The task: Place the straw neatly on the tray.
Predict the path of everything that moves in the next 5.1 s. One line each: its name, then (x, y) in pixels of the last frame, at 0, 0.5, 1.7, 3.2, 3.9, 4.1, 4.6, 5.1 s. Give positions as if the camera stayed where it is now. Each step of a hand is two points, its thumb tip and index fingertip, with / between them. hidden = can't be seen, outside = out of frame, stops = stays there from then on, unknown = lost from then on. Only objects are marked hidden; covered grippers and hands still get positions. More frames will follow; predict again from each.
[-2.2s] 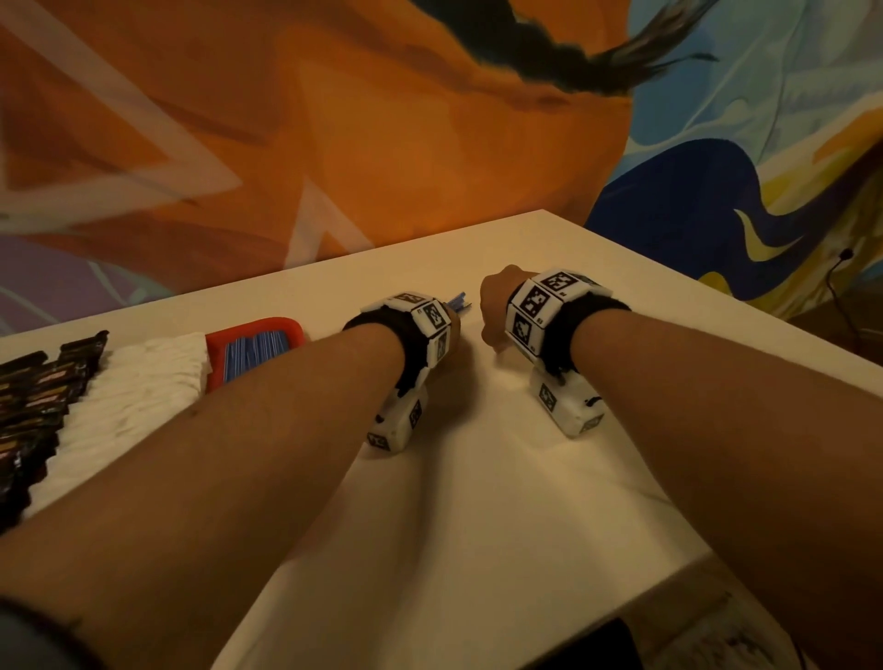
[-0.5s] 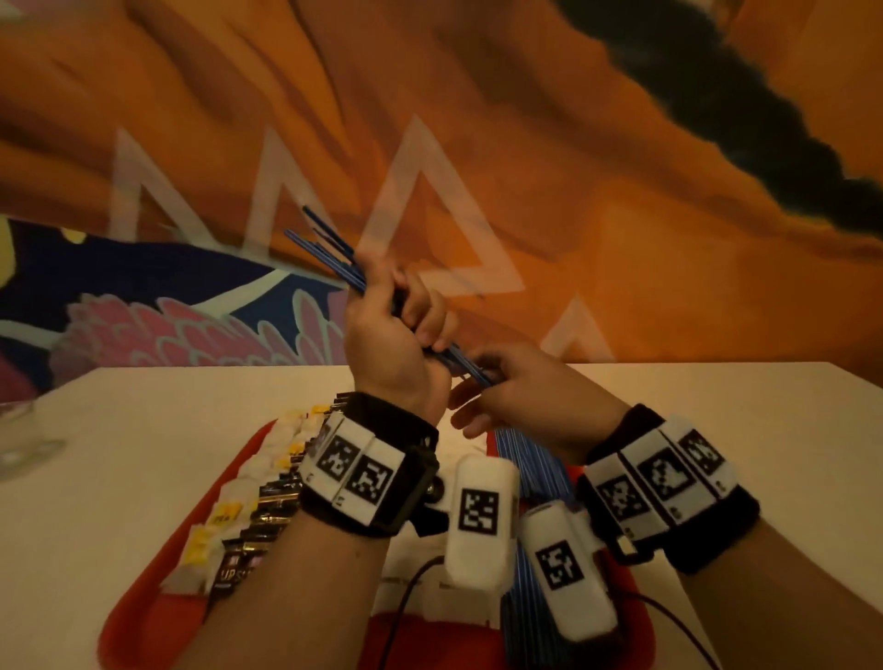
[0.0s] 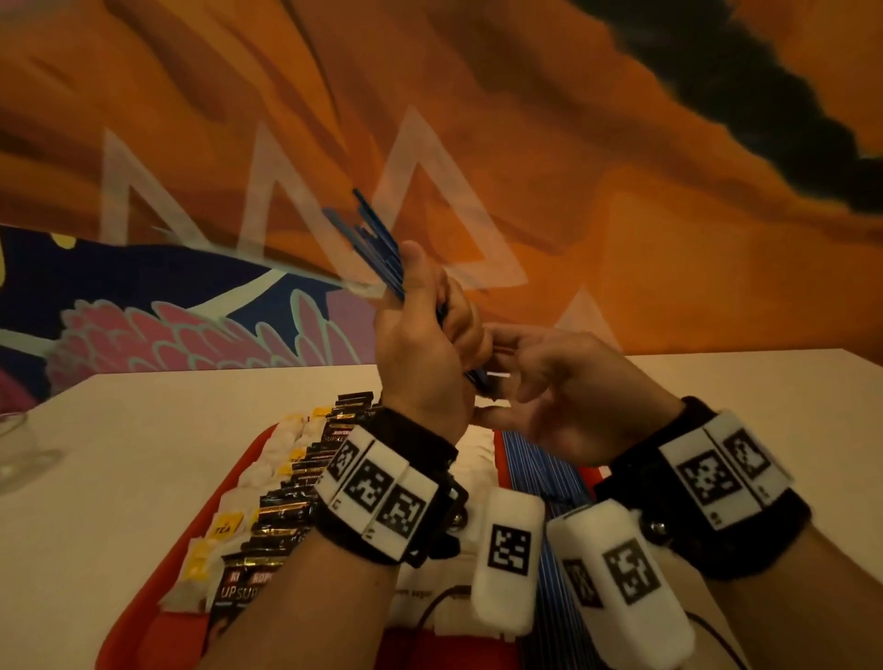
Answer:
bunch of blue straws: (415, 296) (530, 354) (550, 353) (499, 332) (448, 355) (458, 352) (512, 326) hidden
left hand: (416, 244)/(447, 309) (550, 362)/(537, 385) (536, 354)/(537, 336) (435, 244)/(452, 293) (390, 283)/(400, 316) (393, 268)/(433, 312) (513, 302)/(524, 310) (509, 430)/(500, 440)
right hand: (516, 395)/(454, 356) (526, 275)/(501, 318) (542, 344)/(577, 364) (551, 347)/(532, 337) (454, 397)/(448, 380) (492, 391)/(488, 397) (512, 403)/(521, 372) (584, 369)/(589, 371)

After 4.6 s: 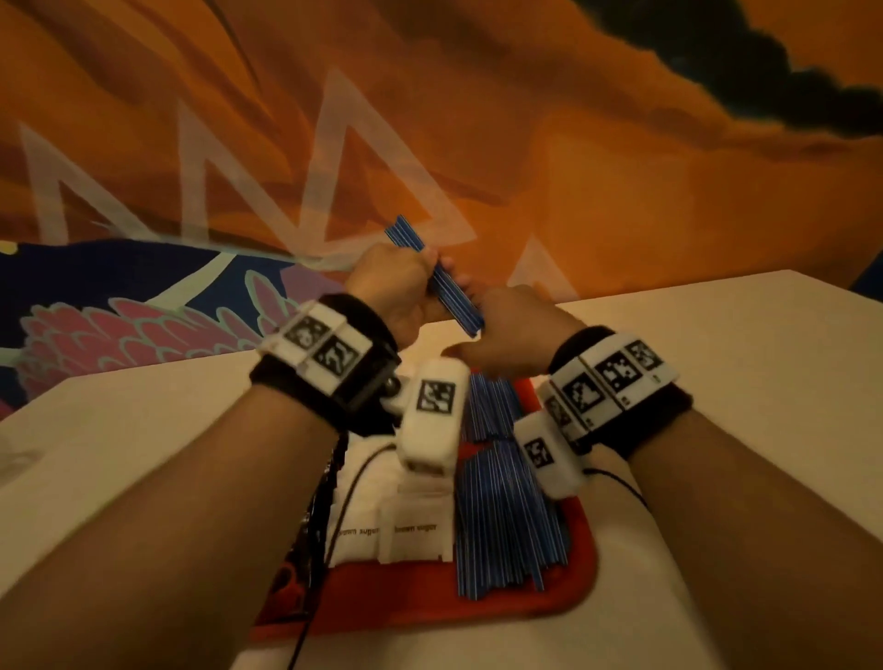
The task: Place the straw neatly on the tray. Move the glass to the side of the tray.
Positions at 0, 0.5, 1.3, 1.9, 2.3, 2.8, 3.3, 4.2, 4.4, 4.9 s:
red tray of sachets and straws: (379, 497) (379, 497) (379, 497) (379, 497) (379, 497) (379, 497) (349, 467) (328, 395) stops
left hand: (433, 253)/(443, 259) (459, 380)/(450, 390) (483, 404)/(460, 393) (473, 369)/(465, 369) (315, 393)/(308, 388) unknown
right hand: (439, 349)/(451, 321) (507, 310)/(519, 313) (506, 316)/(515, 319) (501, 320)/(507, 321) (481, 385)/(512, 389) (573, 452)/(579, 457) (594, 505)/(563, 457) (481, 392)/(494, 383) (477, 381)/(478, 375) (471, 370)/(481, 380)

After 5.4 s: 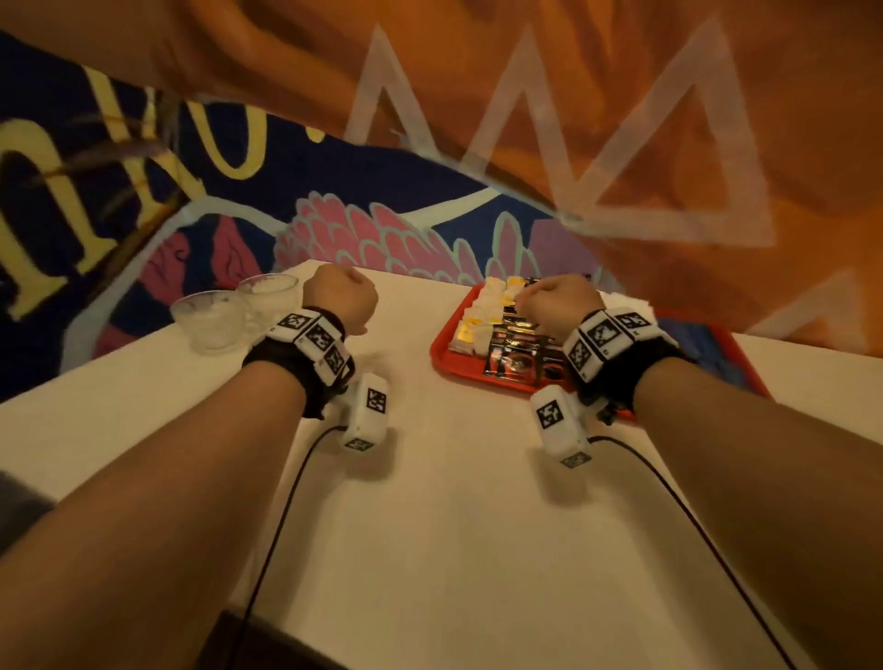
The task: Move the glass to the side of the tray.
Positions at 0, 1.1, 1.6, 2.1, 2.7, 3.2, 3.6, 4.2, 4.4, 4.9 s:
frosted glass cup: (210, 321) (210, 321) (207, 327) (203, 324) (198, 318) (316, 258) (613, 274) (847, 378) (830, 381) (802, 367)
clear glass cup: (270, 301) (270, 301) (270, 309) (270, 308) (262, 306) (386, 259) (743, 281) outside outside outside
left hand: (356, 284)/(363, 290) (180, 350)/(176, 317) (180, 354)/(167, 307) (171, 328)/(172, 338) (194, 336)/(208, 342) (314, 281)/(330, 290) (612, 303)/(624, 305) (856, 406)/(880, 415) (836, 406)/(855, 415) (816, 400)/(819, 408)
right hand: (518, 300)/(513, 308) (296, 316)/(298, 309) (304, 322)/(304, 282) (303, 316)/(300, 310) (277, 319)/(271, 332) (396, 280)/(392, 289) (734, 302)/(737, 317) outside outside outside

